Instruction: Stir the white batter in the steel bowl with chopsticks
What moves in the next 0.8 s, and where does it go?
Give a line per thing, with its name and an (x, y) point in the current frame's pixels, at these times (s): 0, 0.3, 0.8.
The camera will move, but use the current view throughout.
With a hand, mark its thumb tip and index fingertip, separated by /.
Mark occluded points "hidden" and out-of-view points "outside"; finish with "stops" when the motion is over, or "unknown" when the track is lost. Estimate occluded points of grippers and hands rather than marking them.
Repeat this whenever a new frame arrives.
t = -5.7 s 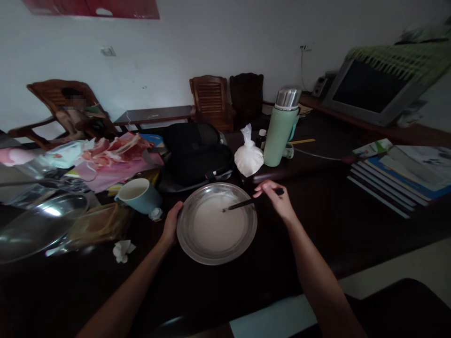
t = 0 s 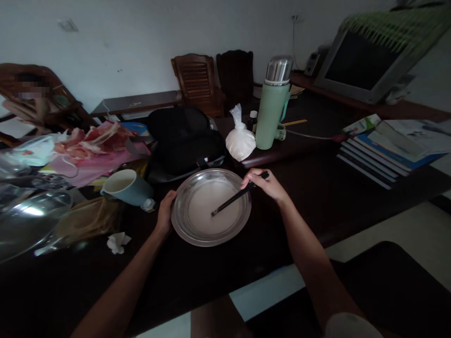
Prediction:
black chopsticks: (240, 193) (250, 189) (249, 189)
right hand: (247, 174)/(242, 185) (256, 165)/(249, 176) (255, 165)/(249, 176)

